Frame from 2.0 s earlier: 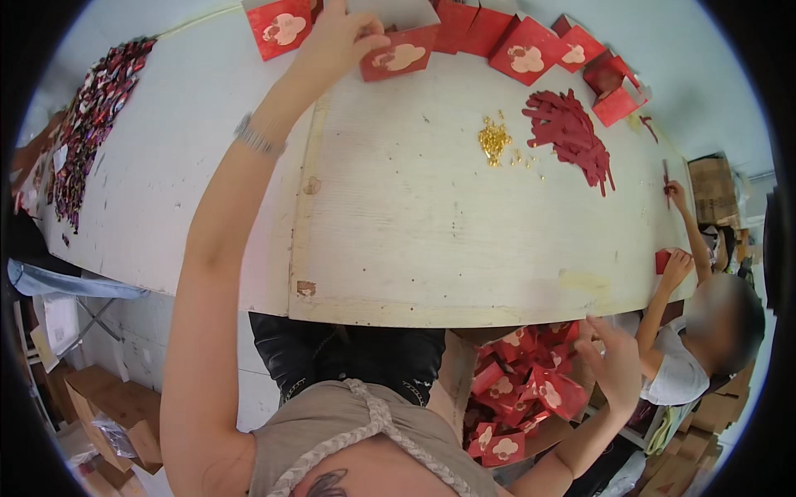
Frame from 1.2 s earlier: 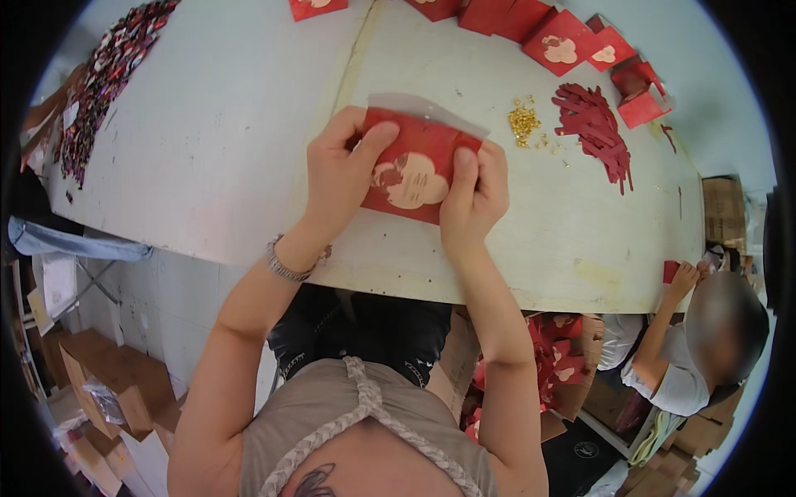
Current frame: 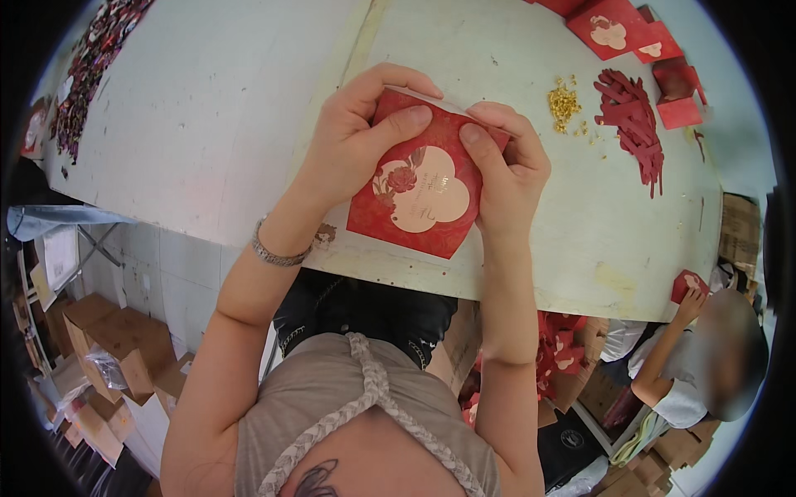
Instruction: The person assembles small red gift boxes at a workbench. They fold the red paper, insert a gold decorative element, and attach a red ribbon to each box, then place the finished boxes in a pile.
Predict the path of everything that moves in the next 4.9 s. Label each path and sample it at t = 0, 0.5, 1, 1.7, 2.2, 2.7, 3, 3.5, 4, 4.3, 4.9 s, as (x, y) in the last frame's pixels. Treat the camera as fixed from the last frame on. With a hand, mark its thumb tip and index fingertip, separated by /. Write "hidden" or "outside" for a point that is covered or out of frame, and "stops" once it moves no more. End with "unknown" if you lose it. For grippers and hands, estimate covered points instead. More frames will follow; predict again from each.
red gift box with flower emblem: (420, 176) (412, 190) (419, 204) (453, 119) (451, 134) (457, 151) (461, 158) (469, 176) (458, 182) (444, 186) (439, 186)
dark red flower-tipped ribbon strap: hidden hidden hidden hidden (646, 102) (438, 29) (441, 45) (458, 70) (453, 130) (481, 222) (463, 220)
dark red flower-tipped ribbon strap: hidden hidden hidden hidden hidden (520, 37) (554, 36) (449, 63) stops
left hand: (419, 113)/(430, 99) (414, 118)/(428, 120) (404, 126)/(411, 131) (430, 89)/(436, 65) (438, 80)/(434, 69) (445, 83)/(444, 72) (452, 106)/(462, 85) (457, 132)/(472, 112) (454, 151)/(459, 137) (454, 154)/(461, 145) (457, 159)/(458, 152)
right hand: (466, 130)/(470, 116) (466, 134)/(464, 134) (455, 154)/(473, 114) (547, 115)/(536, 107) (633, 108)/(631, 116) (492, 79)/(498, 78) (547, 54)/(540, 66) (603, 169)/(604, 166) (470, 180)/(490, 176) (476, 185)/(492, 180) (471, 189)/(490, 183)

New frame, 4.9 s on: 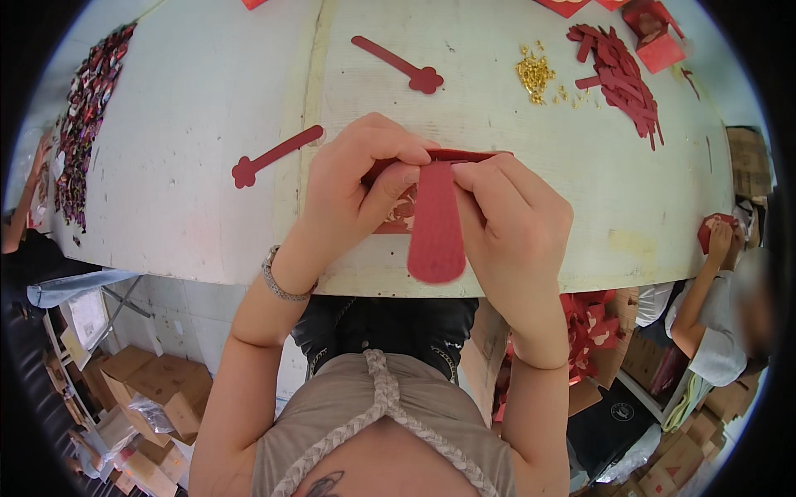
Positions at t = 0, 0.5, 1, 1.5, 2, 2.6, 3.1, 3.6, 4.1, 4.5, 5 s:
red gift box with flower emblem: (404, 193) (433, 197) (389, 179) (424, 157) (435, 162) (422, 195) (433, 219) (454, 233) hidden hidden hidden
red gift box with flower emblem: outside outside outside outside outside outside outside outside (365, 107) (417, 159) (415, 173)
dark red flower-tipped ribbon strap: (437, 221) (464, 72) (401, 149) (393, 209) (401, 209) (421, 174) (442, 176) (521, 238) hidden hidden hidden
left hand: (419, 160)/(418, 153) (409, 141)/(445, 120) (379, 133)/(416, 121) (385, 186)/(411, 173) (399, 197)/(421, 173) (398, 185)/(406, 170) (414, 208)/(410, 180) (388, 76)/(408, 43) (330, 158)/(314, 157) (381, 205)/(347, 143) (383, 127)/(381, 134)
right hand: (438, 188)/(454, 178) (428, 179)/(462, 167) (420, 200)/(449, 181) (425, 204)/(453, 178) (444, 209)/(453, 190) (417, 203)/(443, 185) (438, 203)/(452, 199) (498, 245)/(510, 241) (490, 241)/(538, 186) (441, 220)/(478, 158) (452, 140)/(465, 139)

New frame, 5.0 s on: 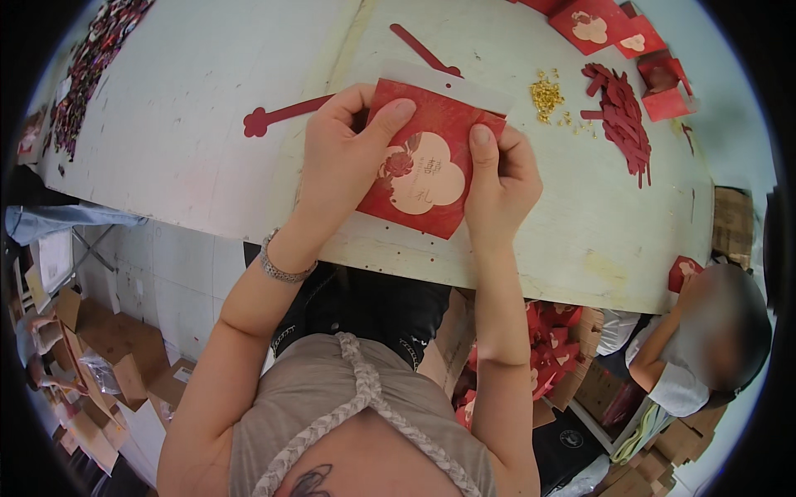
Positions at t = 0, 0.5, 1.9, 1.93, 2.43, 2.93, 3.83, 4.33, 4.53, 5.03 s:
red gift box with flower emblem: (425, 155) (425, 153) (410, 199) (411, 199) (406, 116) (356, 127) (426, 169) (429, 173) (427, 177) (434, 186)
dark red flower-tipped ribbon strap: (424, 51) (424, 51) (424, 51) (424, 51) (424, 51) (426, 53) (410, 60) (432, 128) (464, 196) (533, 169)
left hand: (409, 105)/(404, 112) (408, 98)/(406, 86) (403, 125)/(403, 132) (401, 125)/(403, 130) (413, 190)/(414, 136) (333, 78)/(331, 66) (410, 113)/(411, 98) (418, 123)/(425, 105) (428, 138)/(437, 123) (433, 159)/(436, 140)
right hand: (467, 132)/(477, 134) (465, 121)/(478, 121) (463, 155)/(451, 148) (463, 155)/(452, 144) (405, 187)/(431, 141) (450, 77)/(463, 74) (566, 126)/(566, 124) (463, 174)/(470, 162) (450, 166)/(463, 152) (445, 174)/(465, 153)

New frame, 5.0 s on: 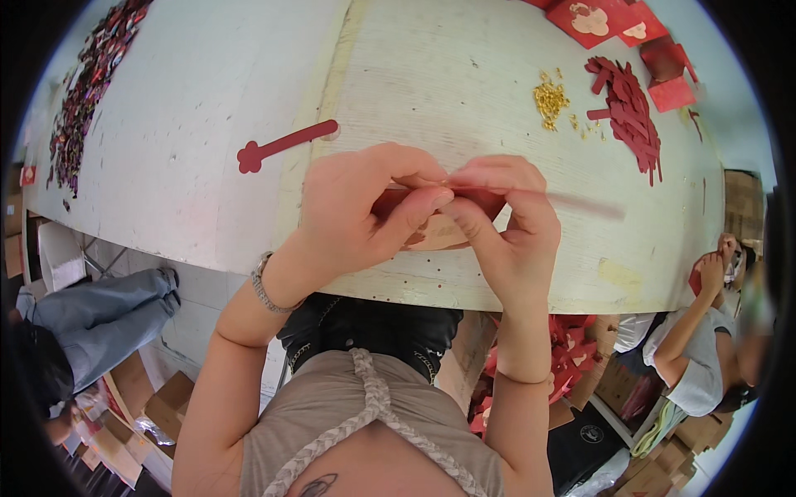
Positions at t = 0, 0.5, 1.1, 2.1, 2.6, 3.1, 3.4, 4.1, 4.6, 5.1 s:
red gift box with flower emblem: (438, 217) (429, 215) (434, 190) (427, 193) (412, 212) (431, 222) (447, 221) (463, 201) (597, 352) hidden
red gift box with flower emblem: hidden hidden outside outside outside outside outside outside outside (377, 186)
dark red flower-tipped ribbon strap: (541, 196) (453, 151) (395, 213) (394, 243) (434, 209) (453, 194) (470, 193) (477, 205) (633, 335) hidden
left hand: (435, 193)/(435, 175) (407, 134)/(468, 113) (367, 181)/(383, 171) (402, 241)/(407, 206) (405, 216)/(400, 195) (407, 200)/(417, 195) (425, 207)/(427, 198) (435, 214)/(439, 201) outside (388, 70)/(408, 41)
right hand: (448, 205)/(468, 184) (432, 205)/(465, 198) (435, 229)/(464, 230) (430, 237)/(436, 224) (430, 220)/(447, 209) (434, 205)/(459, 206) (441, 215)/(473, 207) (444, 226)/(478, 216) (651, 353)/(664, 352) (427, 237)/(451, 113)

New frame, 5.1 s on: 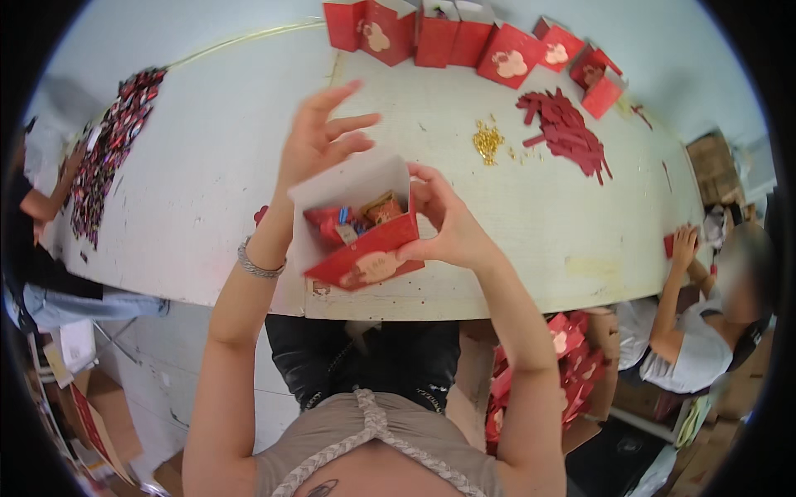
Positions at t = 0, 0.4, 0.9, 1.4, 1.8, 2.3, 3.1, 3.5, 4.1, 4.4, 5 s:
red gift box with flower emblem: (358, 226) (383, 204) (386, 214) (389, 238) (382, 241) (403, 165) (257, 195) (373, 215) (387, 210) (391, 209) (396, 215)
dark red flower-tipped ribbon strap: (261, 215) (261, 215) (261, 215) (261, 215) (261, 215) (261, 215) (344, 185) (399, 123) (386, 128) (392, 125) (405, 135)
left hand: (353, 143)/(364, 122) (355, 223)/(333, 182) (364, 186)/(356, 188) (364, 193)/(371, 181) (361, 196)/(369, 182) (402, 214)/(400, 175) (228, 162)/(232, 158) (367, 154)/(374, 159) (372, 184)/(367, 174) (376, 184)/(371, 173) (383, 194)/(383, 182)
right hand: (397, 255)/(402, 167) (396, 235)/(423, 197) (417, 194)/(416, 189) (419, 197)/(409, 179) (421, 209)/(405, 206) (406, 206)/(413, 177) (365, 193)/(363, 187) (409, 167)/(398, 151) (492, 166)/(494, 160) (498, 163)/(499, 158) (493, 170)/(494, 165)

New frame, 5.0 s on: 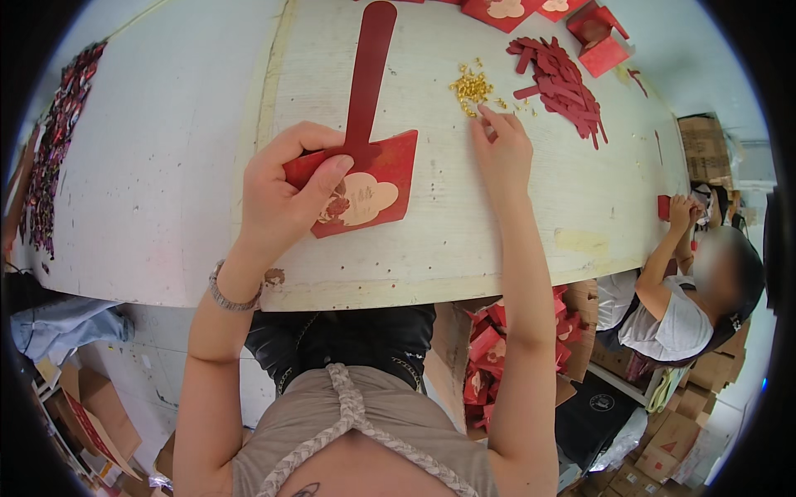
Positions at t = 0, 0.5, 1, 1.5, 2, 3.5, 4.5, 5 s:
red gift box with flower emblem: (358, 186) (357, 185) (358, 186) (363, 193) (339, 188) (356, 170) (360, 175) (351, 174)
dark red flower-tipped ribbon strap: (368, 84) (369, 76) (424, 191) (390, 90) (339, 148) (332, 197) (329, 206) (333, 196)
left hand: (340, 161)/(340, 146) (341, 162)/(341, 143) (349, 172)/(353, 155) (354, 169)/(357, 142) (311, 131)/(340, 109) (316, 204)/(332, 182) (307, 211)/(346, 177) (314, 195)/(330, 181)
right hand: (478, 123)/(479, 116) (394, 182)/(405, 168) (370, 192)/(379, 176) (360, 185)/(382, 162) (350, 197)/(376, 174) (353, 216)/(370, 191) (352, 214)/(369, 192) (346, 210)/(367, 186)

